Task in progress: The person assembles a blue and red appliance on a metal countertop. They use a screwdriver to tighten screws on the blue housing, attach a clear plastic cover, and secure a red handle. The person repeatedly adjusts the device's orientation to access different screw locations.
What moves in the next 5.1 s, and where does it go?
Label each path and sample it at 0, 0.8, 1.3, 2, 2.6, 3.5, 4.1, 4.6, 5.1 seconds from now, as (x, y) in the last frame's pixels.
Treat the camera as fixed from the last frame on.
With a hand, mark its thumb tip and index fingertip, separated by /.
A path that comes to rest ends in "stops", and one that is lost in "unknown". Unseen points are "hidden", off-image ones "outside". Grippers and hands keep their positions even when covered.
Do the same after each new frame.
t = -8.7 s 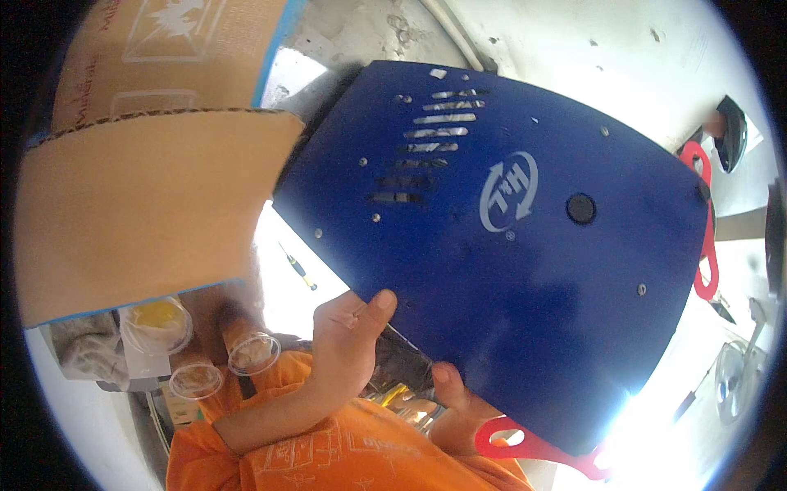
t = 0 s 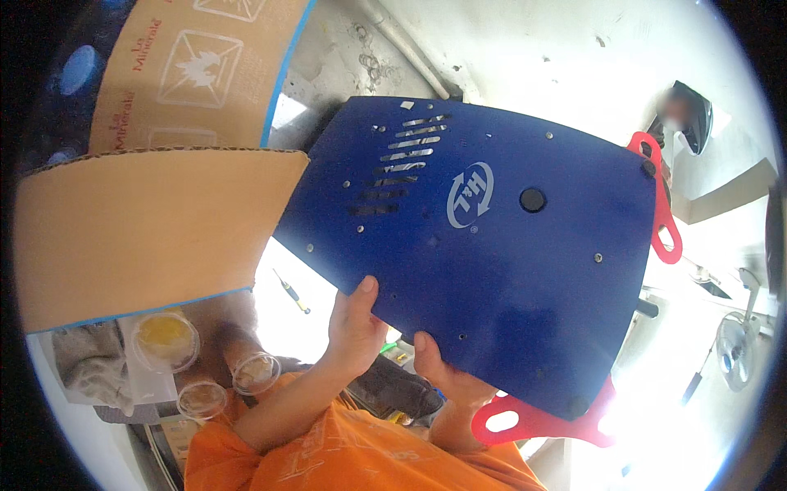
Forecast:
blue and red cup sealing machine: (486, 252) (472, 230) (483, 246) (470, 236) (460, 240) (468, 230) (532, 296) (534, 303) (502, 352)
left hand: (367, 278)/(377, 255) (322, 244)/(354, 225) (396, 363)/(415, 358) (429, 373)/(468, 347) (454, 385)/(473, 361) (430, 343)/(440, 325) (438, 364)/(450, 361) (396, 403)/(395, 397) (377, 400)/(379, 394)
right hand: (404, 337)/(462, 291) (399, 414)/(429, 396) (420, 356)/(429, 333) (391, 343)/(372, 311) (409, 360)/(400, 330) (412, 323)/(380, 305) (503, 357)/(503, 344) (495, 381)/(562, 297) (538, 392)/(614, 335)

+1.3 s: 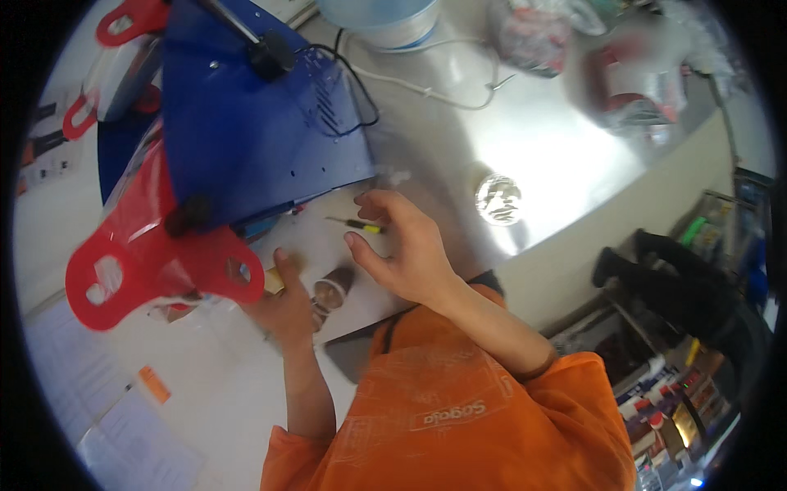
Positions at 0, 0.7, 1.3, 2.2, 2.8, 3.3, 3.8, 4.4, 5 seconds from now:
blue and red cup sealing machine: (221, 141) (217, 151) (209, 168) (208, 158) (187, 158) (182, 167) (185, 230) (188, 244) (163, 218)
left hand: (281, 255)/(236, 248) (285, 259)/(220, 228) (241, 267)/(223, 239) (295, 224)/(265, 207) (269, 247)/(256, 241) (268, 292)/(266, 285) (312, 299)/(311, 292) (320, 284)/(320, 263) (342, 233)/(336, 210)
right hand: (360, 239)/(369, 202) (317, 236)/(322, 212) (297, 250)/(294, 222) (318, 207)/(308, 206) (400, 186)/(417, 144) (212, 258)/(160, 148) (163, 267)/(98, 198) (150, 300)/(119, 198) (183, 253)/(150, 193)

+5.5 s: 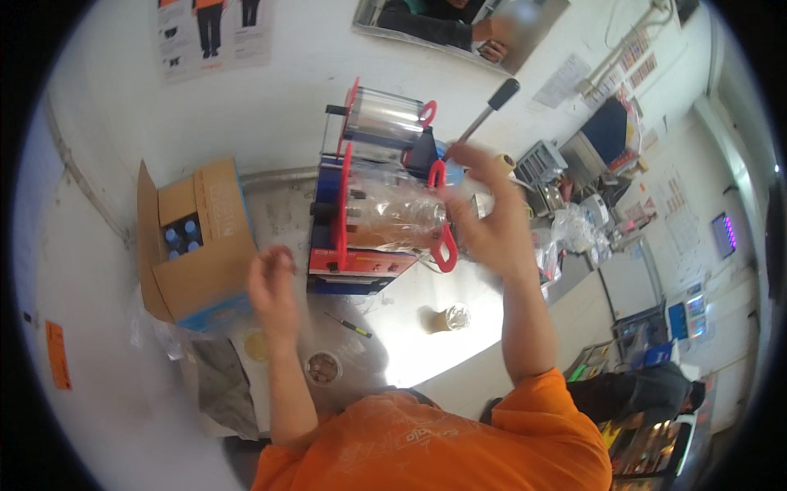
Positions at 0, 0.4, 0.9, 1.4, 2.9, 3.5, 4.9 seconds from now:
blue and red cup sealing machine: (375, 196) (376, 202) (361, 201) (323, 193) stops
black and yellow screwdriver: (352, 327) (352, 327) (352, 327) (352, 327) (368, 323) (409, 300) (426, 239)
left hand: (284, 257)/(283, 247) (320, 165)/(309, 176) (294, 157)/(279, 164) (252, 134)/(243, 134) (211, 374)/(208, 368) (188, 385)/(184, 384) (385, 235)/(389, 228)
right hand: (438, 195)/(460, 144) (433, 189)/(432, 185) (408, 151)/(399, 150) (379, 133)/(375, 120) (373, 331)/(373, 321) (410, 310)/(412, 302) (433, 255)/(429, 240)

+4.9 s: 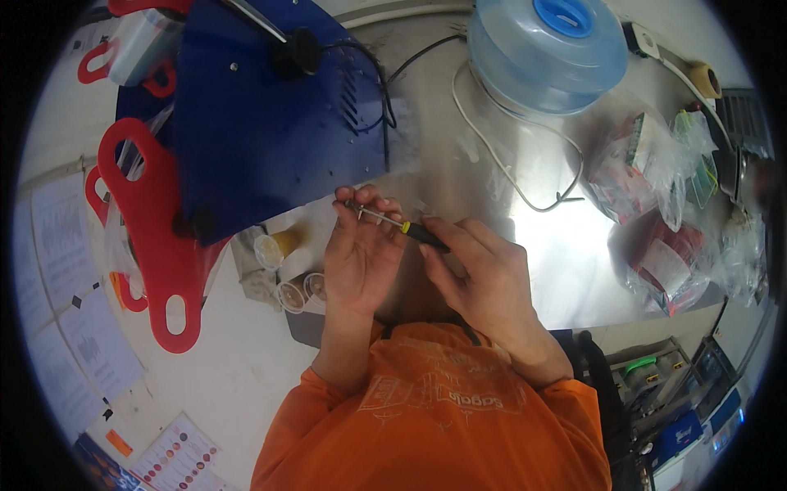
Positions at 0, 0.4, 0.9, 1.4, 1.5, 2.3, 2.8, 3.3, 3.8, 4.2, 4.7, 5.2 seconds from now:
black and yellow screwdriver: (412, 230) (360, 181) (349, 171) (346, 169) (345, 169) (334, 164) (346, 166) (350, 170) (361, 177) stops
small metal screw: (341, 201) (307, 183) (305, 185) (305, 185) (305, 185) (304, 180) (305, 188) stops
left hand: (331, 207)/(341, 193) (301, 192)/(306, 174) (305, 196)/(303, 176) (303, 196)/(307, 175) (304, 196)/(311, 169) (313, 200)/(326, 163) (305, 196)/(302, 178) (311, 197)/(302, 186) (306, 200)/(305, 181) (307, 195)/(303, 182) (304, 199)/(295, 182) (305, 200)/(296, 179)
right hand: (430, 254)/(432, 223) (415, 217)/(402, 185) (405, 204)/(392, 173) (406, 200)/(398, 175) (400, 198)/(399, 166) (391, 185)/(399, 163) (387, 198)/(398, 174) (395, 199)/(382, 181) (395, 208)/(397, 179) (391, 210)/(395, 178) (391, 207)/(393, 177) (389, 204)/(393, 171)

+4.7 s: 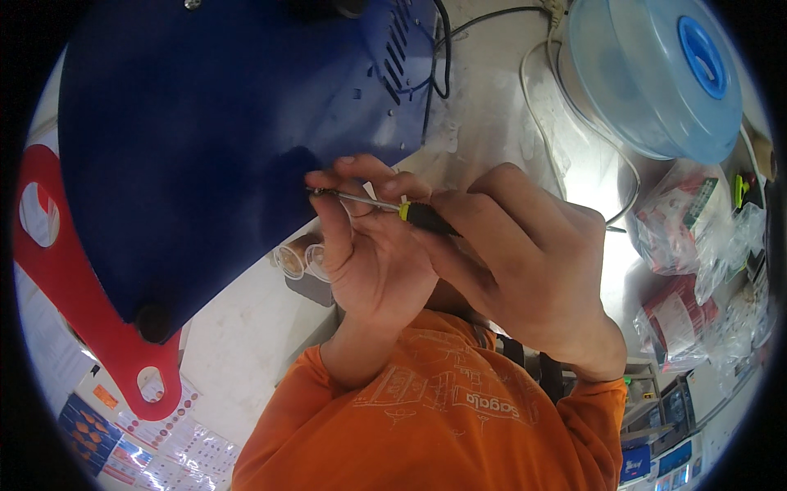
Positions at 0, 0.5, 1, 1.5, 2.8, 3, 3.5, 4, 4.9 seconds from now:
left hand: (313, 201)/(301, 180) (314, 203)/(303, 175) (317, 208)/(306, 194) (313, 206)/(296, 191) (311, 209)/(310, 194) (305, 212)/(300, 187) (302, 210)/(291, 189) (308, 211)/(298, 186) (302, 209)/(294, 181)
right hand: (436, 239)/(450, 204) (434, 238)/(453, 198) (432, 242)/(450, 195) (432, 241)/(450, 194) (428, 233)/(445, 200) (418, 233)/(449, 208) (421, 248)/(452, 199) (414, 242)/(437, 196) (417, 234)/(442, 189)

